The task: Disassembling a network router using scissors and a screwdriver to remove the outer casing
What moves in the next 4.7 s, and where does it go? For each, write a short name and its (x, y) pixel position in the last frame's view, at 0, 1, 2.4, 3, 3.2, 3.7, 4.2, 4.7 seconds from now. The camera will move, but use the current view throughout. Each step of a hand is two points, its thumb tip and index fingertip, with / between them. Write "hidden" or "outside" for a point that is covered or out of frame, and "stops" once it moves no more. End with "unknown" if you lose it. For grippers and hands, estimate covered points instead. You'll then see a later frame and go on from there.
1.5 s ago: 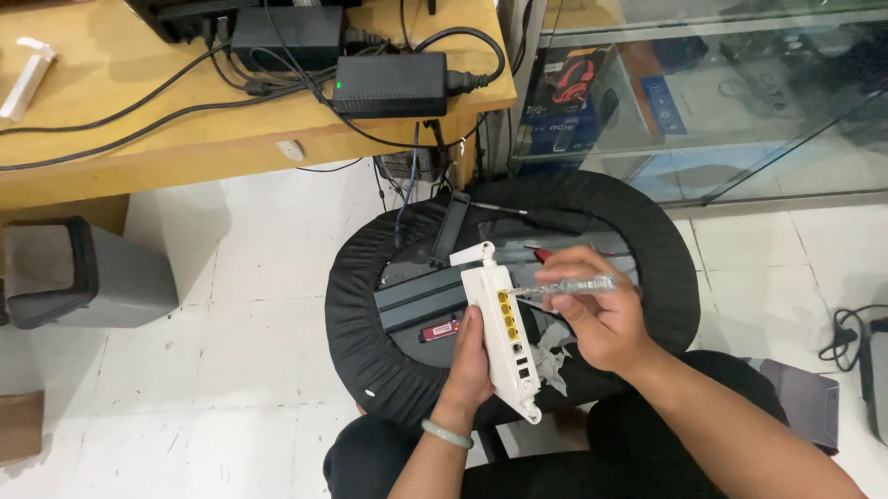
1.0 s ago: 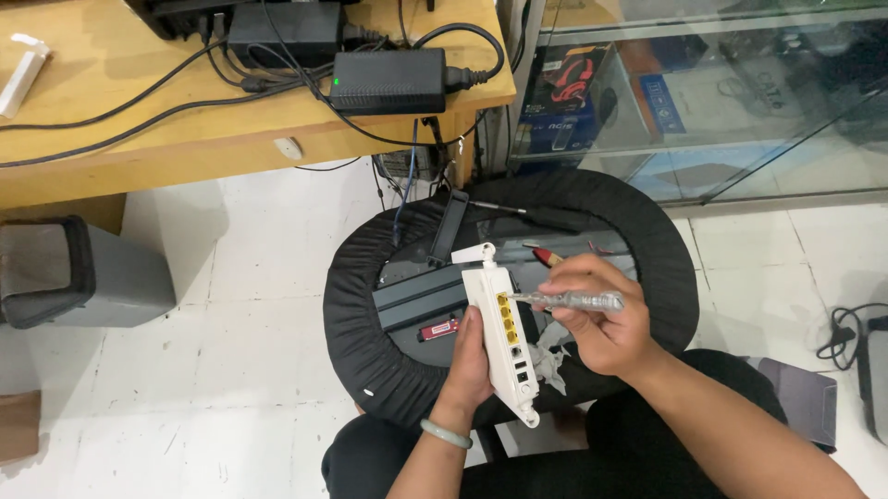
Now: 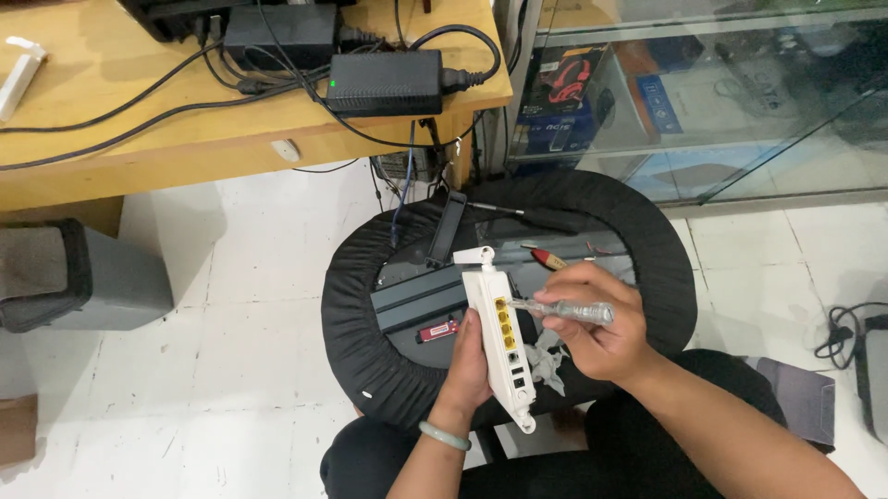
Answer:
clear-handled screwdriver: (563, 309) (566, 295) (563, 321) (582, 320) (569, 325) (557, 331) stops
left hand: (472, 311)/(495, 300) (474, 305)/(497, 296) (471, 305)/(505, 306) (470, 305)/(503, 312) stops
right hand: (543, 312)/(538, 300) (553, 299)/(543, 284) (541, 324)/(538, 310) (563, 327)/(552, 309) (552, 335)/(544, 316) (535, 341)/(531, 321) stops

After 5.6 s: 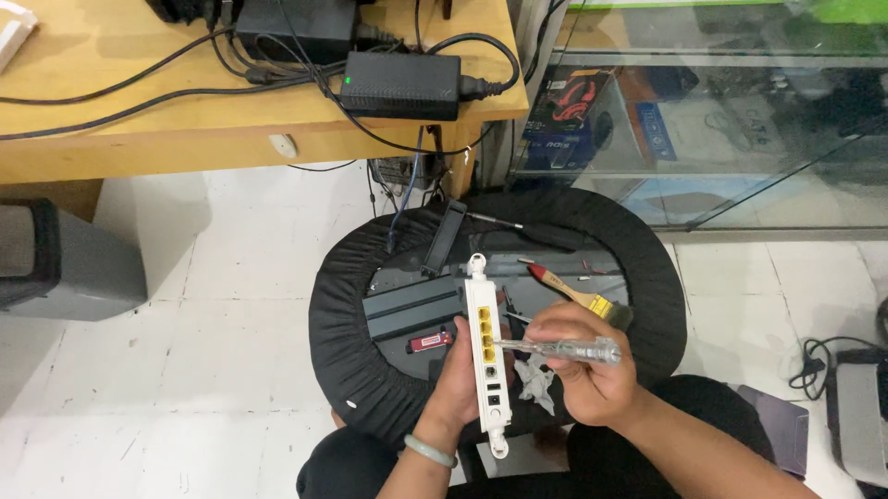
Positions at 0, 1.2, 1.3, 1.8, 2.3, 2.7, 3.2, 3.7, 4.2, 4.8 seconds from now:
clear-handled screwdriver: (559, 348) (549, 363) (548, 356) (538, 382) (558, 326) (552, 327) (555, 324) (551, 324) stops
left hand: (457, 318)/(501, 302) (460, 320)/(506, 298) (459, 319)/(505, 297) (455, 312)/(500, 297) (458, 314)/(500, 342) (459, 315)/(495, 313) stops
right hand: (554, 358)/(531, 334) (535, 370)/(527, 350) (539, 366)/(528, 342) (517, 383)/(519, 368) (545, 336)/(537, 320) (537, 336)/(527, 321) (540, 333)/(531, 316) (539, 335)/(530, 317) (534, 333)/(529, 312) (526, 336)/(529, 316)

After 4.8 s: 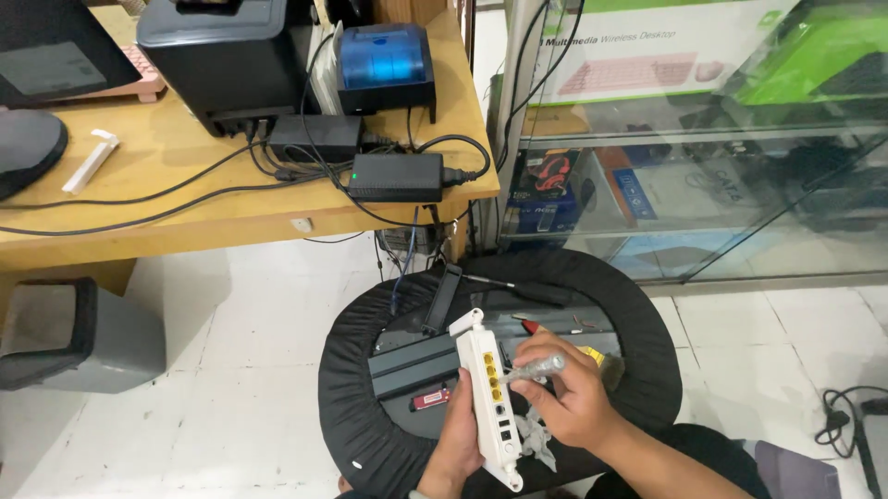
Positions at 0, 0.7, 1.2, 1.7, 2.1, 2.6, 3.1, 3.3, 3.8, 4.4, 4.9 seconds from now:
clear-handled screwdriver: (533, 370) (540, 364) (534, 343) (546, 372) (539, 377) (535, 377) (543, 372) (540, 368) (535, 364) (533, 371) (535, 372)
right hand: (515, 382)/(517, 364) (517, 379)/(527, 360) (531, 358)/(521, 332) (540, 385)/(540, 362) (523, 384)/(528, 366) (518, 383)/(523, 367) (527, 381)/(535, 362) (527, 381)/(527, 360) (526, 376)/(520, 360) stops

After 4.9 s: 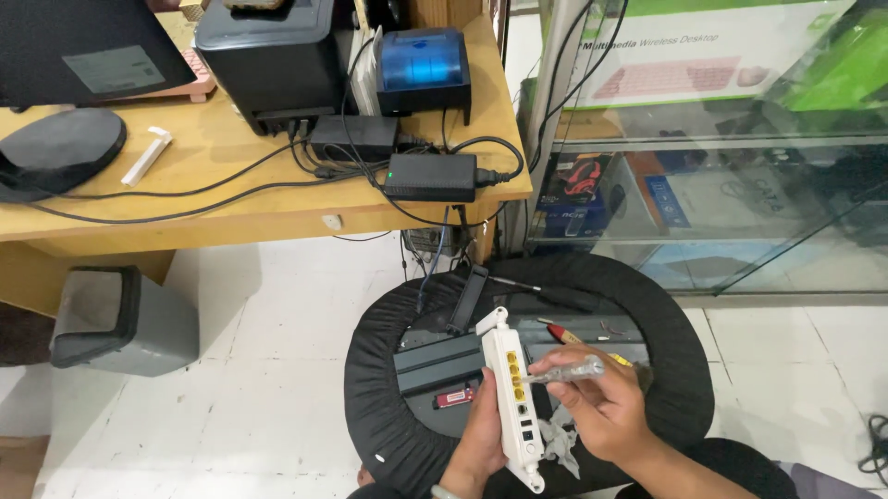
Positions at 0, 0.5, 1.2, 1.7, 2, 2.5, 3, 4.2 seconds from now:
white network router: (512, 398) (513, 395) (513, 395) (515, 396) (519, 398) (526, 384) (461, 359) (474, 375)
clear-handled screwdriver: (565, 373) (574, 361) (567, 363) (587, 357) (582, 354) (600, 344) (586, 373) (561, 402)
left hand: (486, 370)/(517, 362) (481, 364)/(520, 359) (485, 362)/(525, 356) (488, 366)/(526, 362) (490, 366)/(524, 363) (488, 370)/(505, 355) (427, 359)/(453, 335) (433, 365)/(458, 339)
right hand: (553, 383)/(549, 362) (565, 375)/(562, 354) (554, 374)/(550, 355) (575, 368)/(580, 349) (570, 365)/(576, 346) (587, 354)/(594, 332) (573, 382)/(579, 363) (546, 410)/(551, 390)

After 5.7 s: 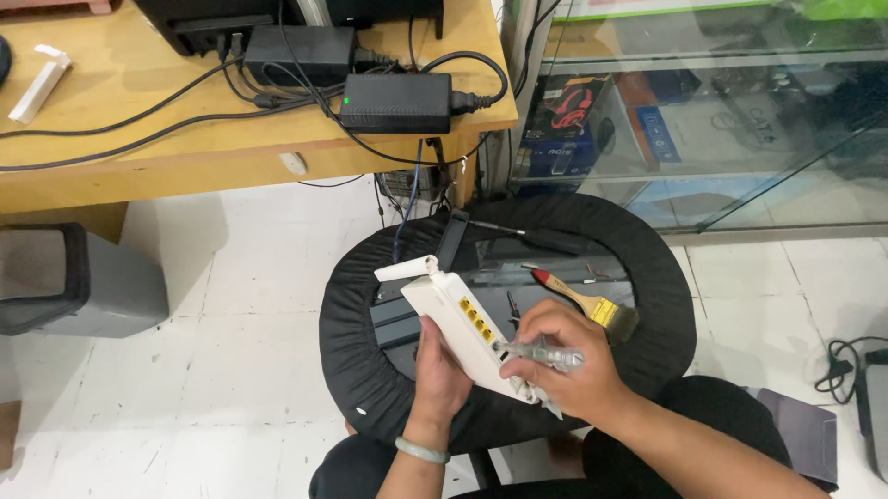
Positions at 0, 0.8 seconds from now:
clear-handled screwdriver: (541, 353) (555, 334)
right hand: (502, 374)/(526, 339) (534, 348)/(533, 329)

